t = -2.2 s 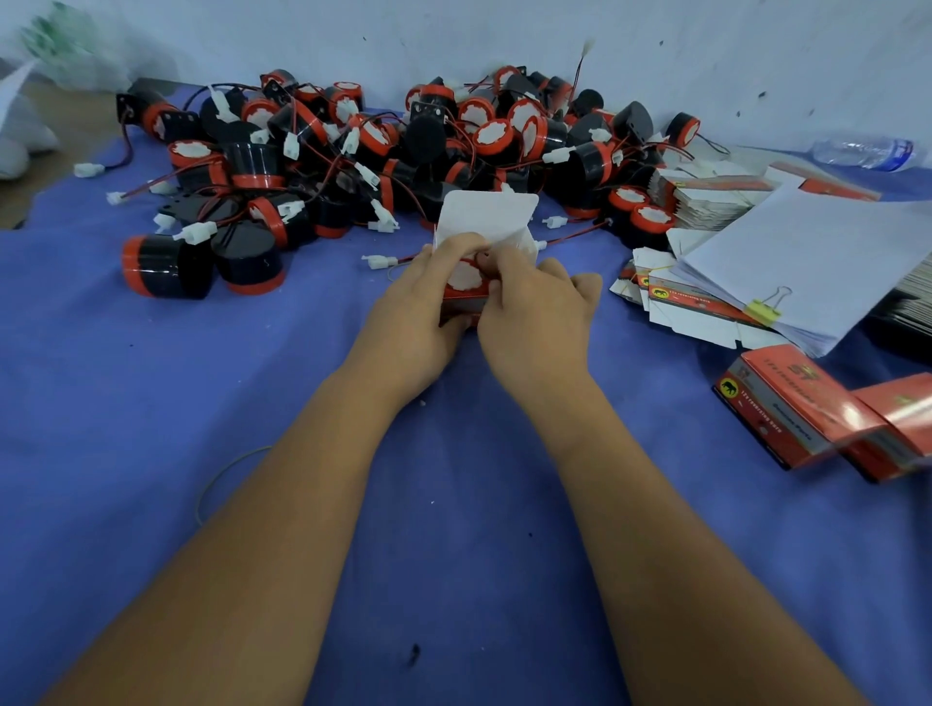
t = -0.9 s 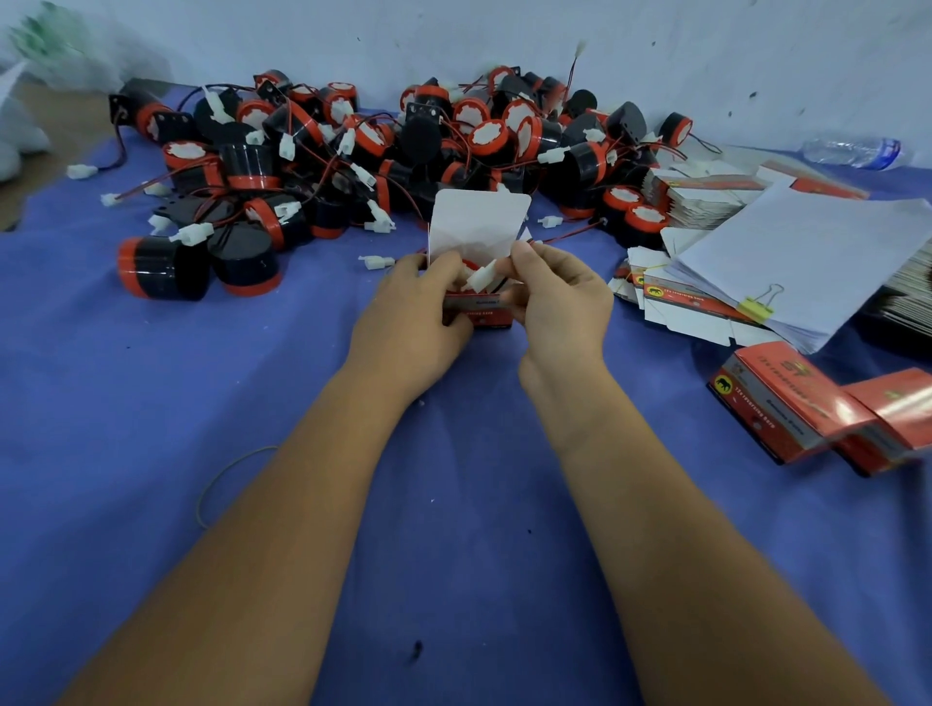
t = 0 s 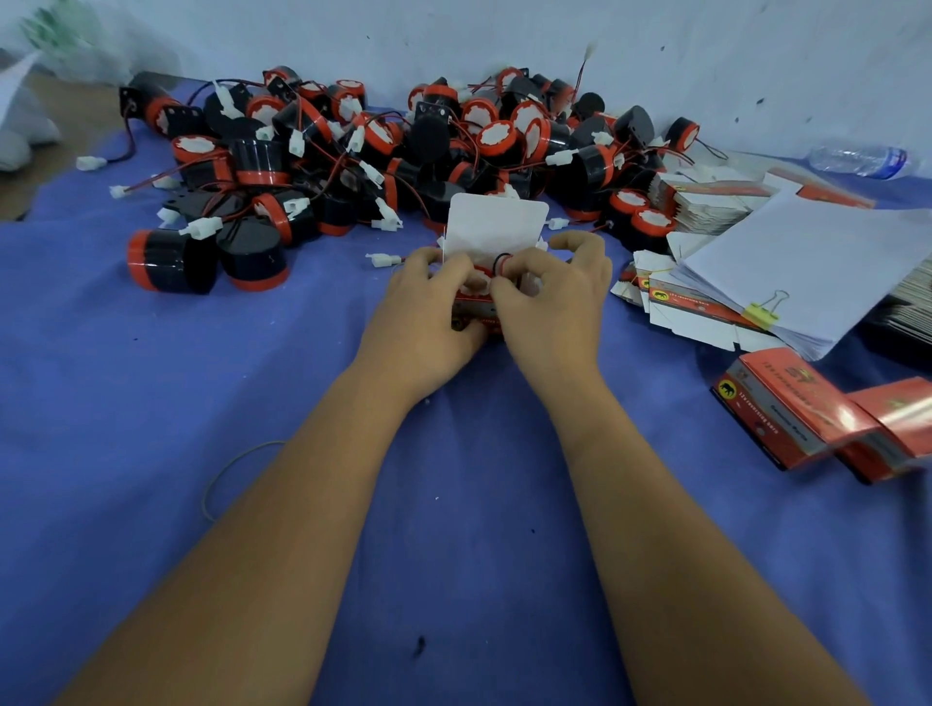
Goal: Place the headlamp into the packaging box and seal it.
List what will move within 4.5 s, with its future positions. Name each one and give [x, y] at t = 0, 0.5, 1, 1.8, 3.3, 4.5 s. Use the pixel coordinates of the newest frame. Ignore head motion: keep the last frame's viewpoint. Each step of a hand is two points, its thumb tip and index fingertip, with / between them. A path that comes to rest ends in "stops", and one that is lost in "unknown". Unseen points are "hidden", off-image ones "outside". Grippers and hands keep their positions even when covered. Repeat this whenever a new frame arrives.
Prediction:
black and red headlamp: [478, 282] [483, 281] [484, 283] [458, 285] hidden hidden
left hand: [482, 322]/[481, 281] [478, 315]/[491, 255] [471, 318]/[486, 263] [405, 245]/[424, 227] [460, 318]/[465, 273] [454, 301]/[465, 257]
right hand: [502, 279]/[497, 282] [498, 271]/[525, 245] [556, 252]/[540, 220] [503, 278]/[494, 256] [474, 317]/[476, 272] [504, 296]/[495, 267]

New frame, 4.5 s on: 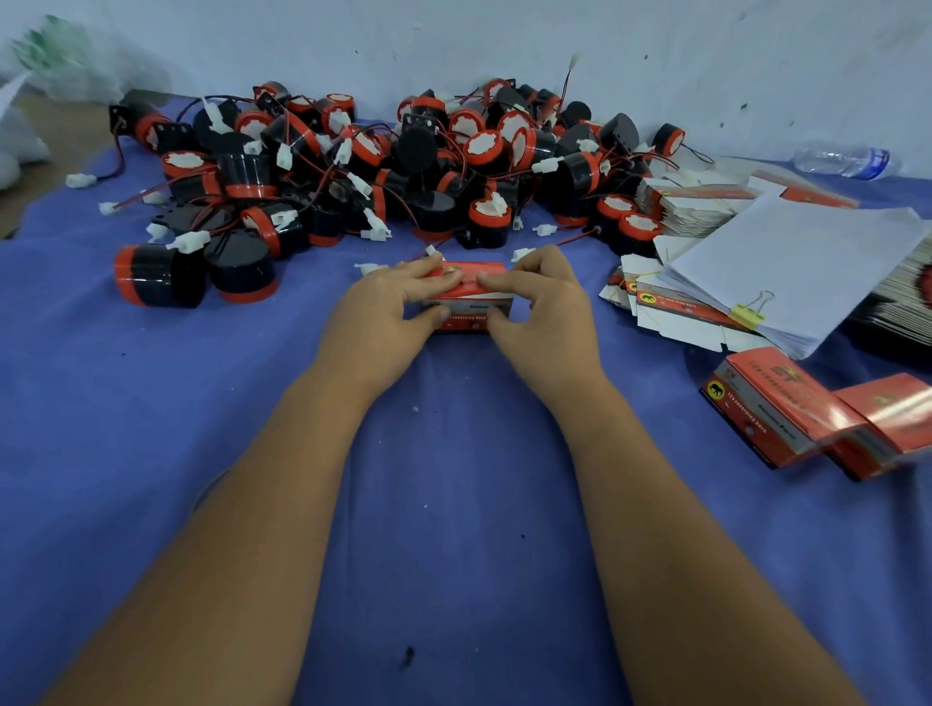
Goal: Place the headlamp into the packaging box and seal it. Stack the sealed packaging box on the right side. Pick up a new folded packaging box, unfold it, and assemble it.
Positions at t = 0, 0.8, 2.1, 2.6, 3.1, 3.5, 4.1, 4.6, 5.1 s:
red packaging box: [466, 297] [513, 306] [887, 383] [807, 396] stops
red packaging box: [676, 298] [676, 298] [676, 298] [676, 298] [706, 311] [673, 286] [448, 260] [444, 261] [435, 268]
sealed red packaging box: [782, 406] [782, 406] outside [897, 403] stops
left hand: [443, 309]/[453, 265] [479, 303]/[498, 274] [688, 365]/[726, 362] [439, 308]/[462, 312] [468, 303]/[489, 314] [479, 295]/[505, 311] [397, 250]/[398, 212] [414, 222]/[418, 190] [388, 251]/[398, 216]
right hand: [492, 302]/[482, 274] [504, 319]/[505, 324] [776, 355]/[802, 349] [462, 287]/[458, 310] [640, 340]/[666, 303] [600, 288]/[584, 246] [466, 306]/[478, 253] [499, 276]/[482, 265] [499, 324]/[474, 315]

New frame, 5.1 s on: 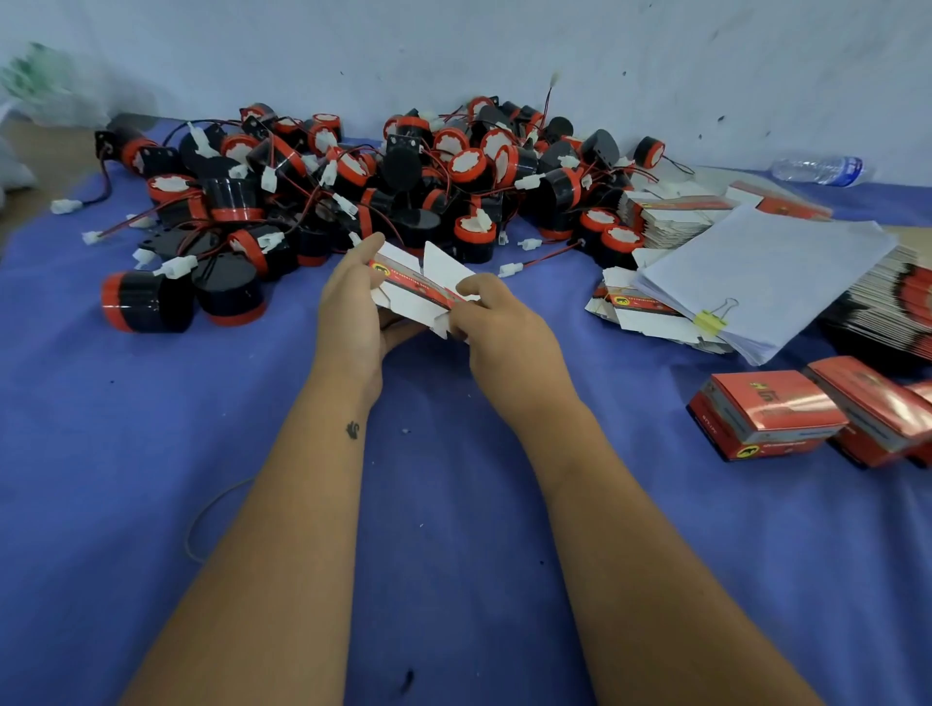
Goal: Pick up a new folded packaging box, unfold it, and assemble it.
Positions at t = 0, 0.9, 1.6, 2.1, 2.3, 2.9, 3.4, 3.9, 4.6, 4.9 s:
red packaging box: [419, 287] [455, 274] [485, 294] [496, 300] [478, 270] [461, 299] [463, 302] [467, 302] [464, 304] [464, 316]
left hand: [373, 271]/[382, 236] [421, 310]/[421, 243] [475, 267]/[479, 222] [510, 336]/[495, 258] [482, 279]/[458, 245] [437, 260]/[428, 235] [432, 246]/[444, 230] [438, 273]/[455, 231] [437, 275]/[454, 233] [423, 271]/[456, 282]
right hand: [485, 340]/[460, 332] [510, 309]/[492, 281] [530, 281]/[506, 299] [550, 278]/[533, 276] [524, 251]/[501, 239] [485, 279]/[477, 276] [490, 301]/[499, 224] [493, 269]/[479, 231] [487, 302]/[475, 242] [492, 303]/[470, 283]

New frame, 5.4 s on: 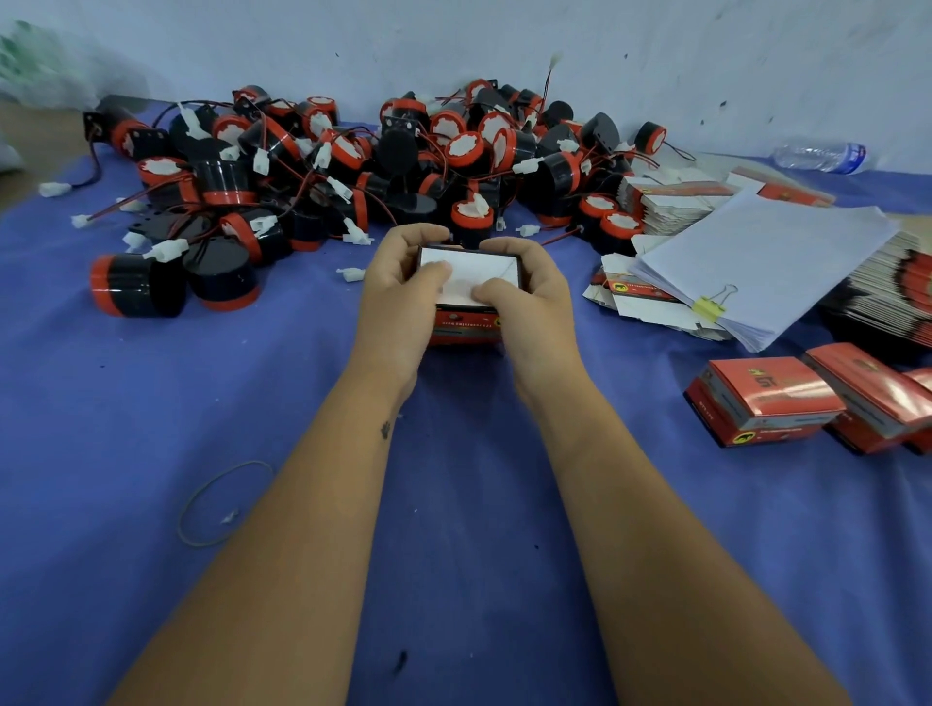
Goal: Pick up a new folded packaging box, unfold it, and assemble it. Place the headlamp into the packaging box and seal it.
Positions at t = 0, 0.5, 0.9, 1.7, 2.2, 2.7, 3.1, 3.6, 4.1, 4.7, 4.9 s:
red packaging box: [467, 294] [454, 271] [432, 279] [422, 286] stops
black and red headlamp: [221, 275] [221, 275] [221, 275] [199, 266] [208, 261] [219, 257] [361, 253] [413, 253] [489, 224] [452, 226] [418, 213]
left hand: [437, 265]/[452, 234] [401, 234]/[425, 210] [385, 273]/[394, 212] [282, 281]/[271, 263] [306, 295]/[326, 262] [192, 230]/[233, 209] [347, 239]/[308, 191] [339, 218]/[346, 154] [408, 222]/[418, 199] [443, 266]/[437, 209] [424, 250]/[397, 186]
right hand: [479, 290]/[477, 249] [512, 248]/[491, 234] [440, 311]/[487, 217] [462, 290]/[494, 226] [479, 284]/[506, 233] [460, 278]/[500, 199] [358, 303]/[389, 215] [392, 285]/[430, 212] [459, 255]/[522, 191] [472, 272]/[486, 196] [420, 272]/[453, 191]

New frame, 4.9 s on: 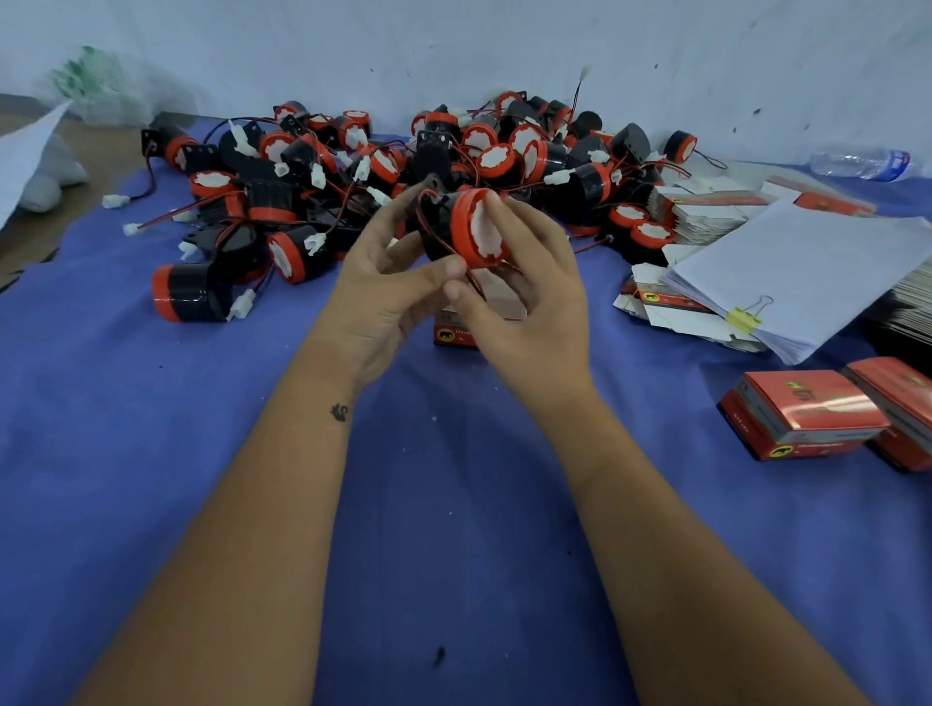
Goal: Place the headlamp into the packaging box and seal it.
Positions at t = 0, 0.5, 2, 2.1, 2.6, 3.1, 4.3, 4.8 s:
red packaging box: [466, 317] [466, 317] [466, 317] [477, 319] [481, 325] stops
black and red headlamp: [462, 227] [425, 205] [520, 226] [490, 237] [497, 263] [491, 291] [477, 311] [477, 310]
left hand: [463, 261]/[436, 199] [443, 243]/[404, 195] [454, 275]/[412, 194] [470, 303]/[424, 212] [487, 318]/[465, 254] [490, 334]/[471, 262] [479, 296]/[480, 274] [482, 299]/[488, 270]
right hand: [458, 282]/[491, 204] [509, 265]/[508, 248] [510, 262]/[564, 182] [490, 282]/[523, 187] [506, 304]/[500, 225] [533, 313]/[474, 267] [525, 274]/[518, 272] [499, 300]/[474, 276]

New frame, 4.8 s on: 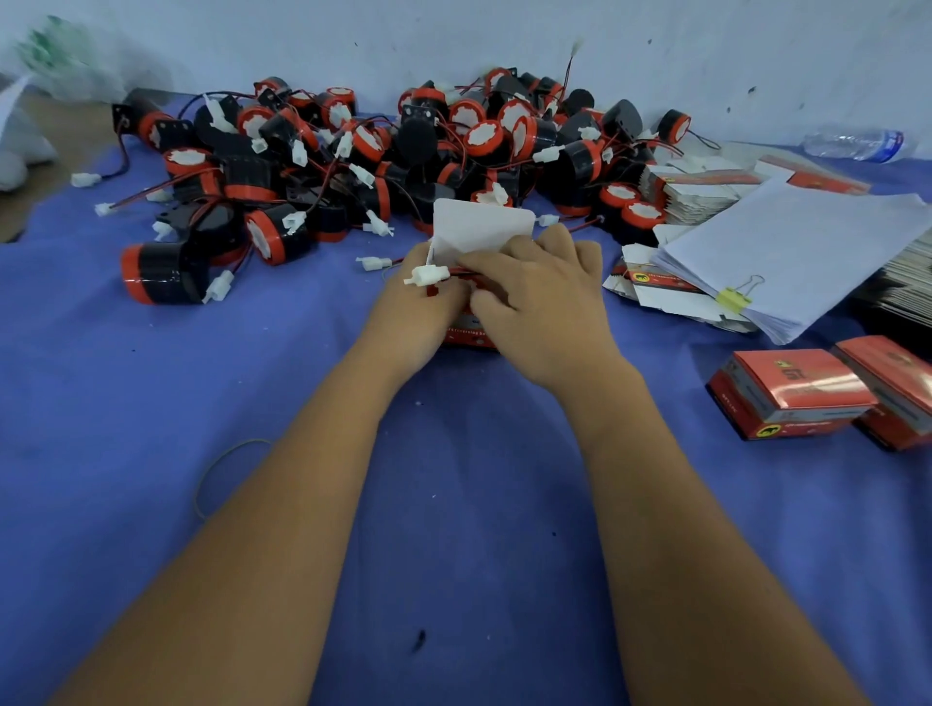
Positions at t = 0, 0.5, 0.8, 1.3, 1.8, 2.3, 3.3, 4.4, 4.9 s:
left hand: [467, 279]/[473, 249] [475, 296]/[458, 259] [463, 286]/[462, 254] [466, 275]/[460, 246] [467, 268]/[456, 254] [477, 277]/[455, 255] [494, 285]/[466, 246] [432, 281]/[457, 268] [459, 324]/[451, 286]
right hand: [484, 279]/[459, 255] [418, 282]/[444, 291] [454, 285]/[471, 284] [494, 271]/[473, 256] [512, 277]/[508, 308] [545, 252]/[529, 235] [495, 273]/[483, 240] [527, 306]/[486, 279] [471, 317]/[477, 273]

